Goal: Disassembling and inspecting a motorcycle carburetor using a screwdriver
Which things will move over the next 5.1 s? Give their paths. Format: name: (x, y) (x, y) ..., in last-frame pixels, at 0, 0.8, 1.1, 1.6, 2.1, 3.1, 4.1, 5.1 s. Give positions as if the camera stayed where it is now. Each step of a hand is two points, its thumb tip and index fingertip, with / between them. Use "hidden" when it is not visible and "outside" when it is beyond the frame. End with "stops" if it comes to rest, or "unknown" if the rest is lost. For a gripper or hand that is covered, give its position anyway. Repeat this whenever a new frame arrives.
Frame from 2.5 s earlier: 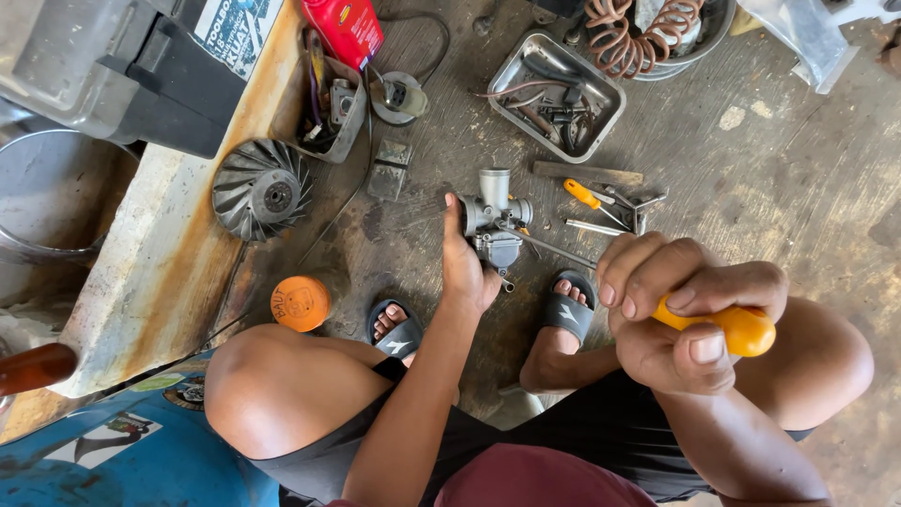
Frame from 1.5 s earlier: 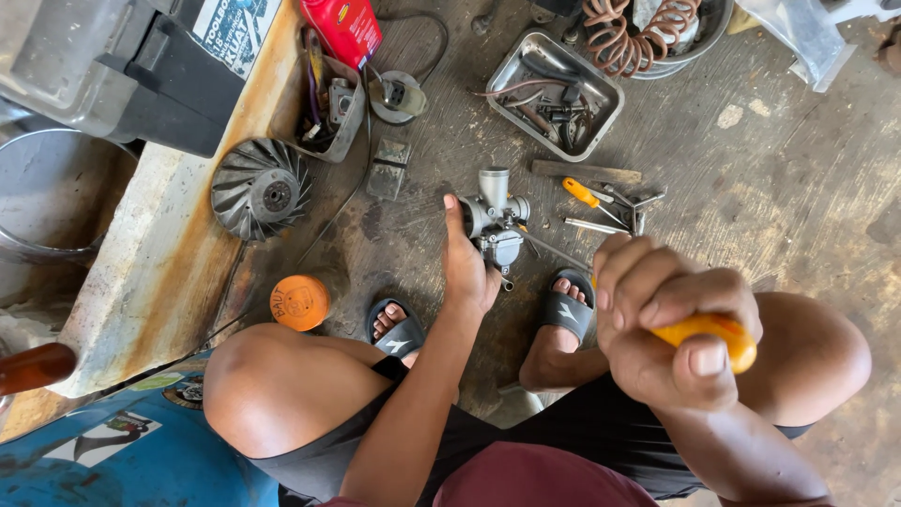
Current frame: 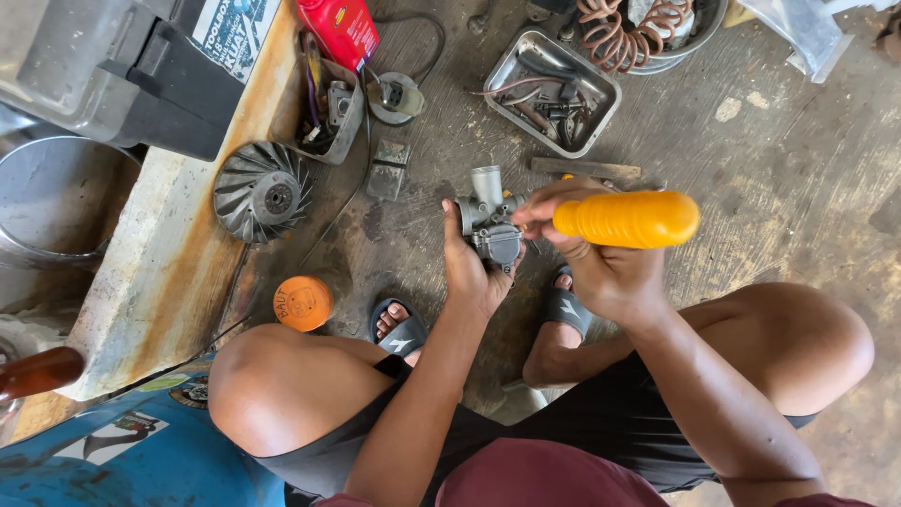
silver motorcycle carburetor: (491, 221) (488, 225) (488, 224) (489, 219) (490, 206) (499, 203) (489, 207) (501, 208)
large yellow-handled screwdriver: (598, 220) (598, 196) (597, 225) (681, 199) (544, 142) (577, 129) (549, 143) (587, 132)
left hand: (442, 205)/(494, 200) (436, 196)/(488, 207) (436, 200)/(486, 210) (427, 195)/(485, 197) (494, 233)/(468, 180) (518, 236)/(473, 182) (506, 238)/(468, 182) (520, 245)/(476, 184)
right hand: (549, 230)/(536, 210) (541, 222)/(535, 210) (537, 229)/(527, 225) (595, 206)/(566, 207) (521, 206)/(528, 207) (542, 202)/(550, 182) (533, 213)/(534, 197) (545, 202)/(557, 193)

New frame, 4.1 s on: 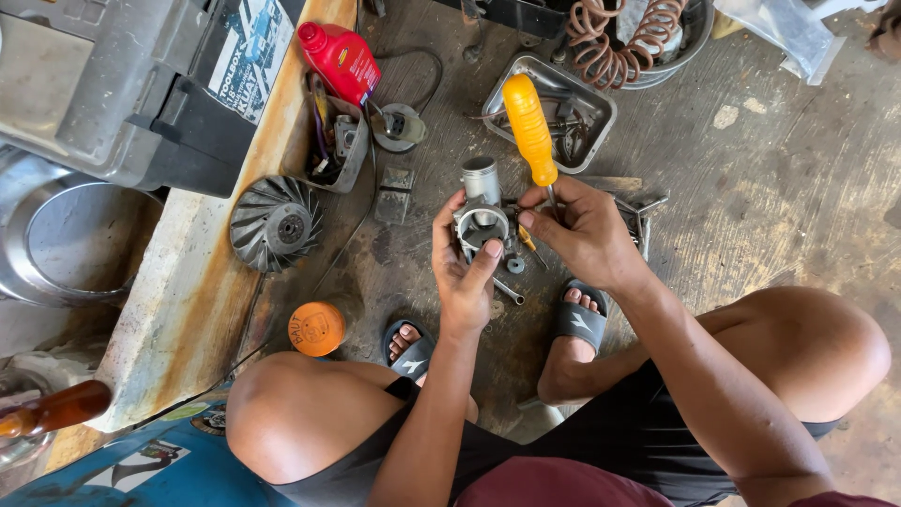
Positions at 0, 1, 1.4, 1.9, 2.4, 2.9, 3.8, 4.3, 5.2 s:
silver motorcycle carburetor: (483, 218) (494, 219) (489, 216) (483, 217) (480, 218) (486, 218) (487, 217) (474, 223) (435, 203)
large yellow-handled screwdriver: (536, 155) (568, 143) (567, 151) (540, 161) (537, 165) (548, 164) (543, 157) (531, 164) (520, 170)
left hand: (501, 247)/(462, 196) (514, 253)/(470, 197) (509, 250)/(467, 198) (501, 249)/(462, 195) (497, 250)/(458, 196) (501, 251)/(462, 196) (500, 249)/(464, 195) (441, 256)/(458, 213) (406, 227)/(419, 191)
right hand: (525, 222)/(526, 207) (535, 211)/(546, 201) (531, 222)/(547, 207) (530, 227)/(532, 210) (537, 211)/(534, 221) (532, 226)/(529, 209) (531, 215)/(531, 217) (536, 220)/(538, 202) (536, 194)/(540, 183)

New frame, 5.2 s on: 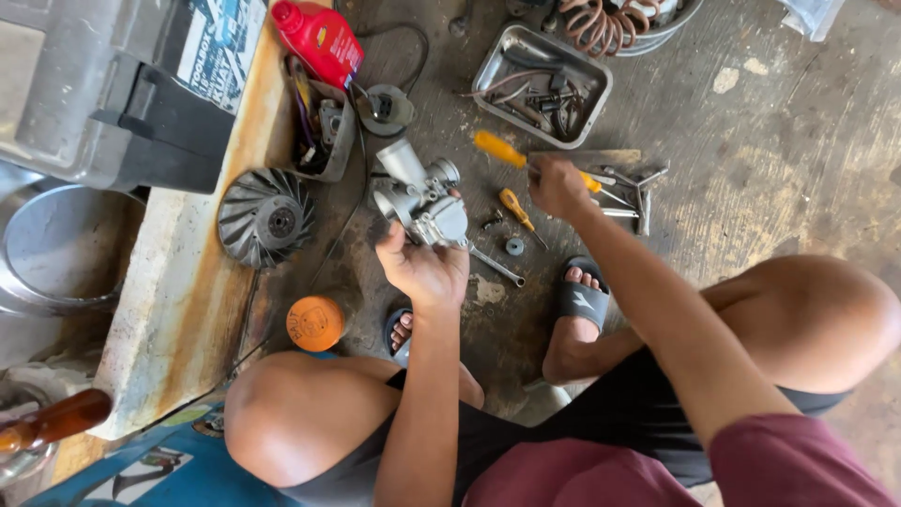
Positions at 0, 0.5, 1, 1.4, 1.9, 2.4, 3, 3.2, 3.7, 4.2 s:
silver motorcycle carburetor: (421, 200) (444, 204) (452, 185) (451, 186) (461, 198) (473, 224) stops
large yellow-handled screwdriver: (512, 155) (505, 199) stops
black-knobbed idle screw with spring: hidden hidden hidden hidden (526, 99) (579, 201) (572, 220) (569, 218) (545, 224) (532, 230)
left hand: (393, 227)/(404, 188) (421, 228)/(414, 189) (431, 211)/(435, 178) (431, 210)/(436, 176) (434, 220)/(449, 190) (440, 264)/(451, 208) (450, 277)/(458, 215) (451, 280)/(459, 218) (458, 267)/(466, 205) (466, 265)/(454, 198)
right hand: (529, 179)/(533, 168) (518, 177)/(524, 174) (539, 103)/(534, 88) (516, 88)/(530, 81) (533, 104)/(536, 88) (572, 214)/(595, 188) (586, 226)/(600, 211) (584, 222)/(597, 207) (556, 237)/(577, 225) (547, 242)/(560, 237)

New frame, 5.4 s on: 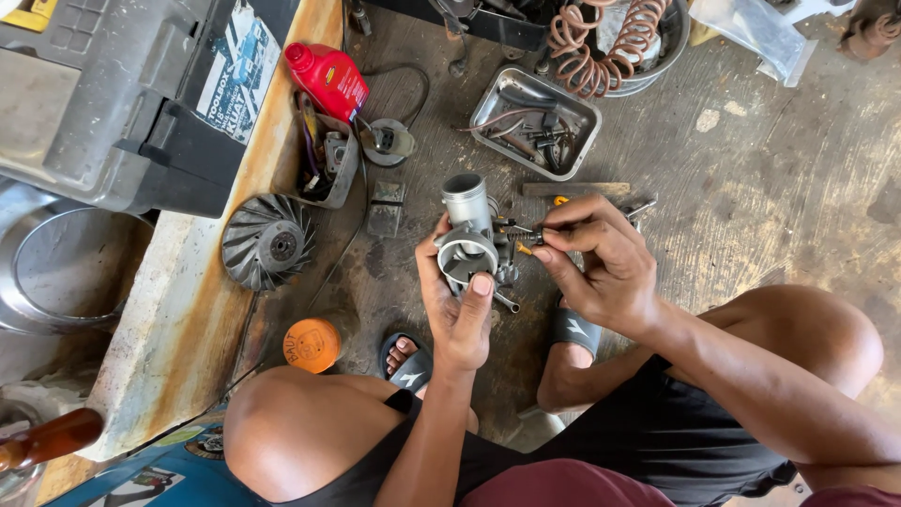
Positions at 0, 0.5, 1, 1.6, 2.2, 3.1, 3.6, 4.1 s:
left hand: (473, 280)/(441, 222) (477, 279)/(444, 224) (488, 278)/(451, 227) (491, 274)/(453, 226) (489, 275)/(448, 225) (501, 271)/(450, 216) stops
right hand: (542, 247)/(547, 239) (538, 246)/(544, 242) (532, 237)/(539, 227) (532, 234)/(542, 231) (530, 237)/(540, 229) (537, 236)/(549, 227) (542, 236)/(551, 227) (542, 234)/(550, 201)

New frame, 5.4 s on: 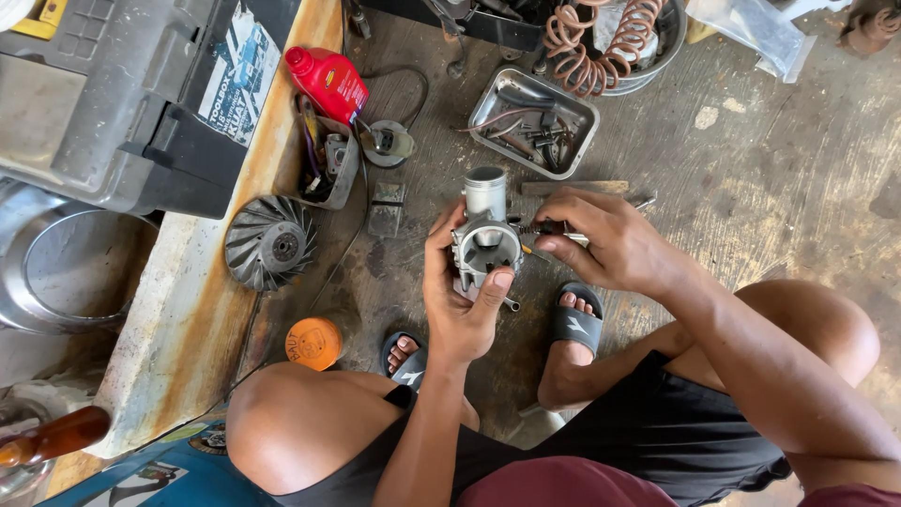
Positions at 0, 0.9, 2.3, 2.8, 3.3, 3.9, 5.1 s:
right hand: (543, 242)/(537, 220) (543, 242)/(537, 211) (551, 227)/(550, 238) (553, 224)/(544, 237) (548, 237)/(539, 218) (551, 228)/(539, 230) (556, 221)/(553, 256)

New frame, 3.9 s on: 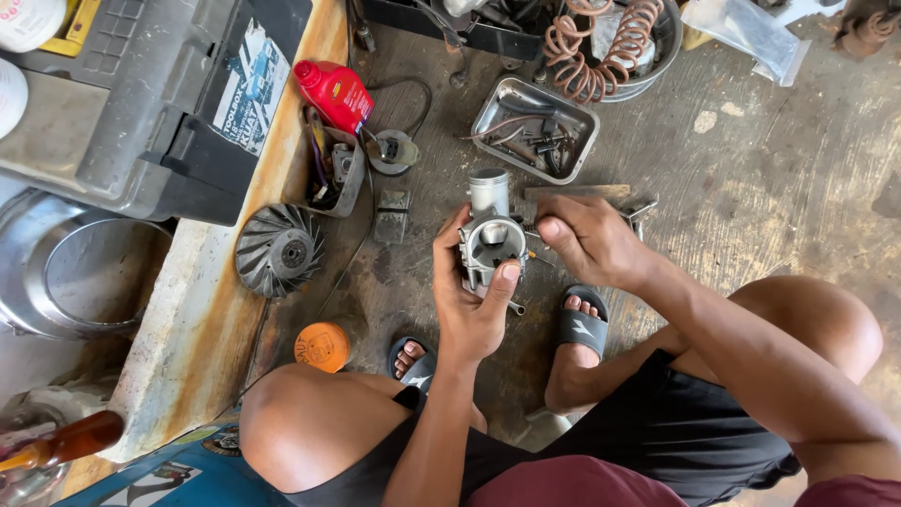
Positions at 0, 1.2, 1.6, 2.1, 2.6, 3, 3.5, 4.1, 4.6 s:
right hand: (547, 225)/(537, 228) (553, 218)/(551, 254) (550, 231)/(540, 228) (546, 234)/(536, 214) (548, 241)/(535, 211) (542, 207)/(548, 257) (546, 239)/(537, 200) (547, 224)/(543, 246) (552, 237)/(548, 209)

